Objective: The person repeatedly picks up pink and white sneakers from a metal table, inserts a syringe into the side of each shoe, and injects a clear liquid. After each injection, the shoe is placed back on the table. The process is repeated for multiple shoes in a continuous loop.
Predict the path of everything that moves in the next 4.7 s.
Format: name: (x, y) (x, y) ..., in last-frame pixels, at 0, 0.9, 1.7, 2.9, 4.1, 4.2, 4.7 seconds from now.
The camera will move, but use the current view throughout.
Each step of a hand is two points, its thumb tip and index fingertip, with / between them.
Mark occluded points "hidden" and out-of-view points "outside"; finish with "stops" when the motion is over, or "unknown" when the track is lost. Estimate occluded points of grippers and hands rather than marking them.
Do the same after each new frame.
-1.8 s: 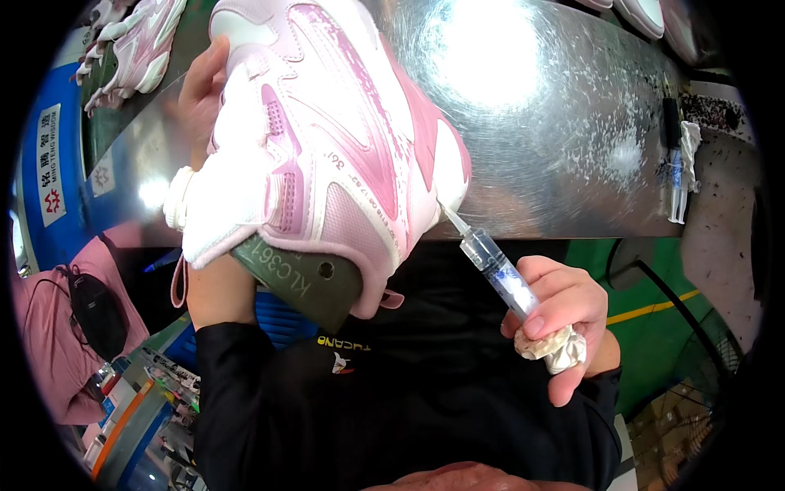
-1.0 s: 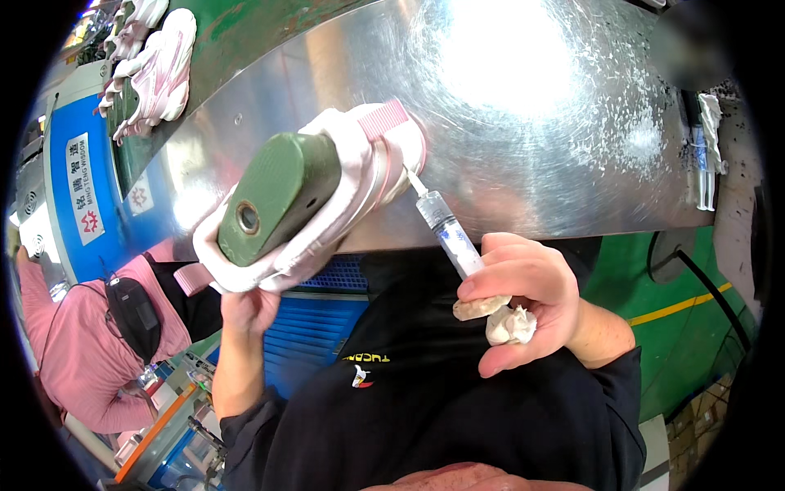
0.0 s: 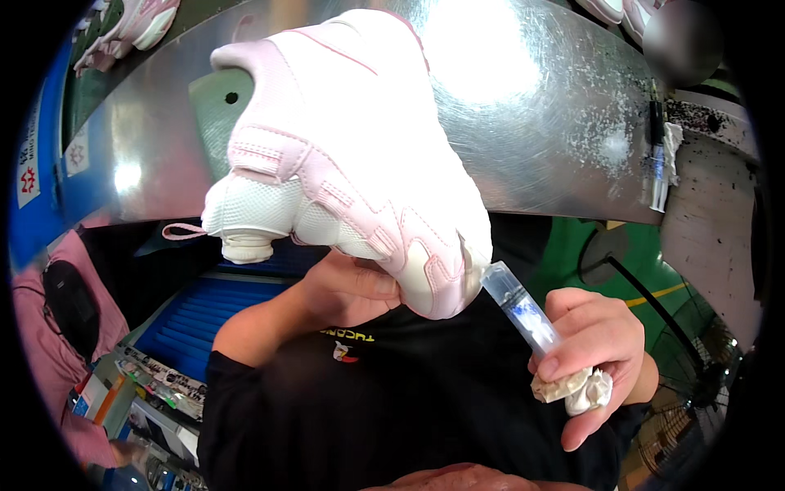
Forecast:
clear syringe with padded plunger: (527, 317) (589, 335) (550, 305) (624, 214) (623, 145) (609, 135) (594, 130)
pink and white sneaker: (356, 166) (420, 151) (425, 103) (391, 160) outside stops
pink and white sneaker: (133, 27) (133, 27) (133, 27) (133, 27) (133, 27) (133, 27) outside
left hand: (392, 291)/(434, 231) (506, 231)/(538, 208) (531, 186)/(562, 168) (463, 257)/(499, 218) outside outside outside
right hand: (558, 461)/(541, 378) (539, 456)/(570, 393) (484, 372)/(519, 346) (601, 390)/(645, 254) (559, 197)/(601, 160) (546, 191)/(590, 153) (541, 182)/(576, 142)

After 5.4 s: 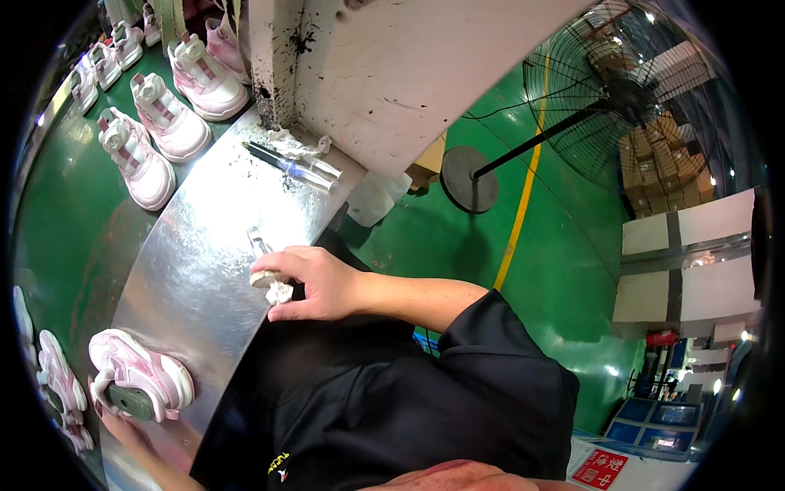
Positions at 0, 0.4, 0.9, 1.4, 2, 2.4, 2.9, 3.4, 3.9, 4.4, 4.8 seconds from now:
clear syringe with padded plunger: (261, 250) (263, 284) (170, 329) (134, 361) (132, 365) (132, 361) (166, 352) (201, 355) (229, 357) (242, 361) (244, 360)
pink and white sneaker: (141, 372) (139, 377) (129, 389) (113, 421) (118, 421) (114, 422) (110, 412) (126, 392) (141, 387) (151, 385) (151, 387)
left hand: (113, 401)/(93, 382) (91, 361)/(90, 339) (123, 380)/(107, 343) (142, 405)/(99, 354) (145, 412)/(98, 360) (138, 408)/(98, 354) (129, 394)/(91, 350) (115, 384)/(99, 350) (104, 380)/(102, 347) (98, 373)/(101, 342) (97, 369)/(103, 338)
right hand: (273, 320)/(255, 272) (285, 339)/(262, 298) (266, 390)/(172, 343) (125, 382)/(119, 374) (121, 390)/(119, 377) (134, 392)/(125, 374) (214, 389)/(166, 367) (256, 387)/(206, 366) (285, 379)/(233, 367) (299, 384)/(245, 371) (301, 381)/(247, 369)

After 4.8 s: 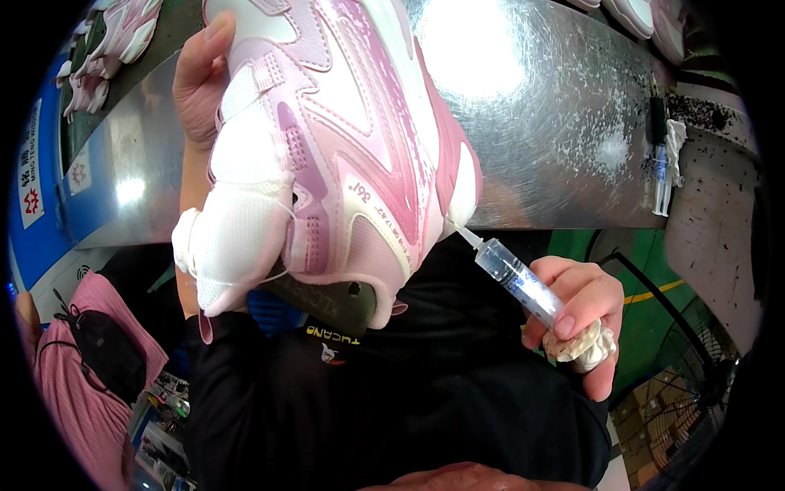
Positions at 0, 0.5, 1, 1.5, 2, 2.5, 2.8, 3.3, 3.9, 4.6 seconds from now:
clear syringe with padded plunger: (524, 285) (525, 281) (506, 283) (499, 282) (470, 240) (448, 245) (455, 263) (522, 352) (563, 381) (572, 380)
pink and white sneaker: (331, 160) (332, 158) (329, 155) (327, 152) (312, 176) (305, 205) (326, 209) (346, 203) (385, 201) (413, 198)
left hand: (201, 23)/outside (200, 23)/outside (214, 28)/(298, 10) (210, 43)/(284, 35) (246, 218)/(218, 156) (269, 304)/(270, 237) (334, 326)/(344, 239) (398, 325)/(437, 270) (461, 312)/(495, 270) (500, 290)/(532, 249)
right hand: (596, 410)/(555, 332) (593, 408)/(555, 330) (545, 413)/(525, 340) (530, 400)/(515, 332) (496, 366)/(486, 294) (468, 368)/(461, 299) (477, 395)/(470, 321) (530, 470)/(524, 406) outside/(551, 437) (520, 474)/(547, 431)

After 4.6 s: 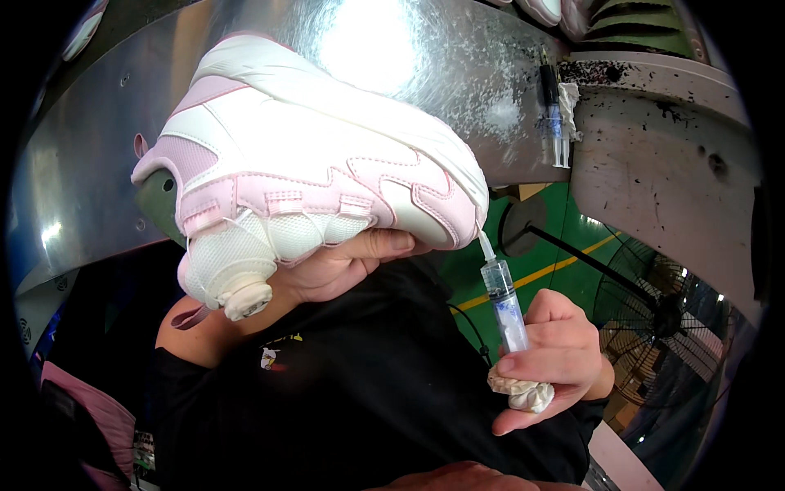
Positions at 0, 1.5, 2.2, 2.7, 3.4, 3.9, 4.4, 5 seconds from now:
clear syringe with padded plunger: (508, 313) (504, 159) (491, 96) (467, 92) (482, 108) (499, 155) (541, 159) (487, 55)
pink and white sneaker: (313, 166) (214, 167) outside stops
pink and white sneaker: hidden hidden hidden hidden (151, 46) (142, 76) hidden hidden
left hand: (409, 242)/(432, 199) (213, 297)/(238, 215) outside unknown
right hand: (492, 423)/(501, 366) (451, 238)/(490, 179) (442, 165)/(473, 115) (426, 158)/(454, 112) (427, 167)/(460, 123) (471, 201)/(492, 145) (581, 304)/(553, 180) unknown

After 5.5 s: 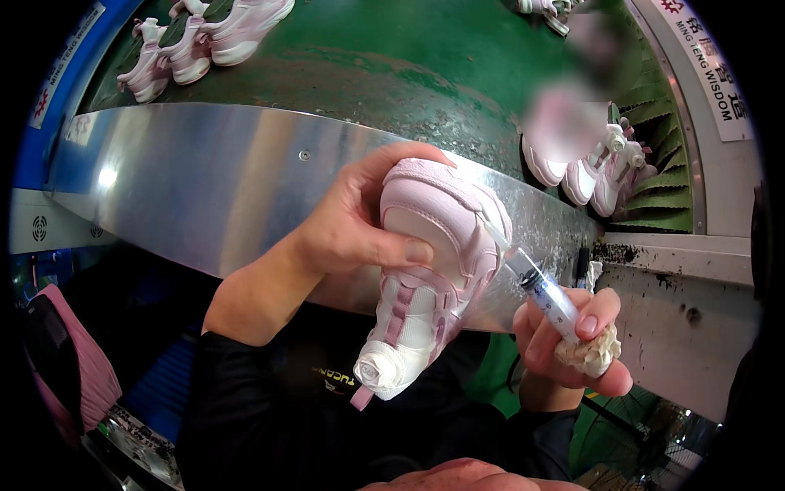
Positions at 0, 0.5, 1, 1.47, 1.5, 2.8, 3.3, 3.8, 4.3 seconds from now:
clear syringe with padded plunger: (548, 297) (537, 283) (530, 294) (509, 300) (507, 301) (491, 342) (489, 337) (476, 346) (464, 319)
pink and white sneaker: (432, 270) (430, 262) (420, 251) (414, 241) (413, 240) (393, 249) (390, 251) (386, 251) (411, 255)
left hand: (422, 265)/(446, 159) (412, 246)/(432, 144) (398, 214)/(416, 130) (380, 171)/(409, 136) (378, 171)/(407, 136) (344, 122)/(383, 129) (342, 118)/(382, 128) (357, 126)/(389, 142) (344, 254)/(348, 192)
right hand: (631, 395)/(582, 331) (618, 395)/(570, 323) (591, 396)/(551, 326) (563, 392)/(525, 327) (561, 393)/(524, 329) (543, 409)/(512, 364) (540, 408)/(508, 364) (505, 417)/(489, 373) (475, 397)/(475, 350)

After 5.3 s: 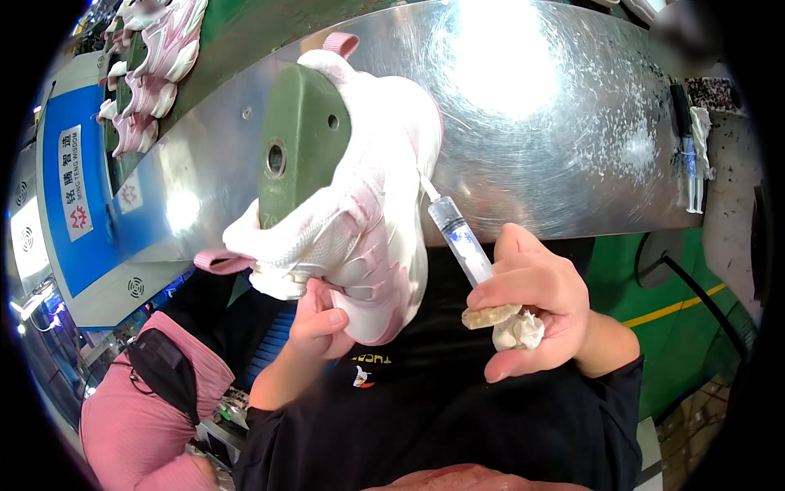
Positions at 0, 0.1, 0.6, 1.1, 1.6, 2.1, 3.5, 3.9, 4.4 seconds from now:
clear syringe with padded plunger: (464, 244) (463, 257) (524, 348) (576, 370) (590, 372) (585, 361) (610, 131) (607, 131) (604, 135)
pink and white sneaker: (343, 203) (344, 202) (363, 201) (404, 190) (422, 187) (425, 153) (388, 15) outside outside
pink and white sneaker: (166, 39) (166, 39) (166, 39) (166, 39) (166, 39) (166, 39) (166, 39) (166, 39) (172, 23)
left hand: (342, 313)/(360, 244) (357, 321)/(379, 245) (415, 315)/(449, 249) (475, 290)/(520, 256) (504, 268)/(541, 231) (517, 240)/(559, 217) (349, 84)/(362, 58) outside (202, 39)/(165, 56)
right hand: (480, 378)/(472, 304) (481, 392)/(471, 320) (534, 485)/(523, 407) outside/(552, 440) (525, 485)/(555, 432) (518, 429)/(543, 404) (566, 204)/(593, 156) (561, 204)/(586, 160) (555, 209)/(585, 161)

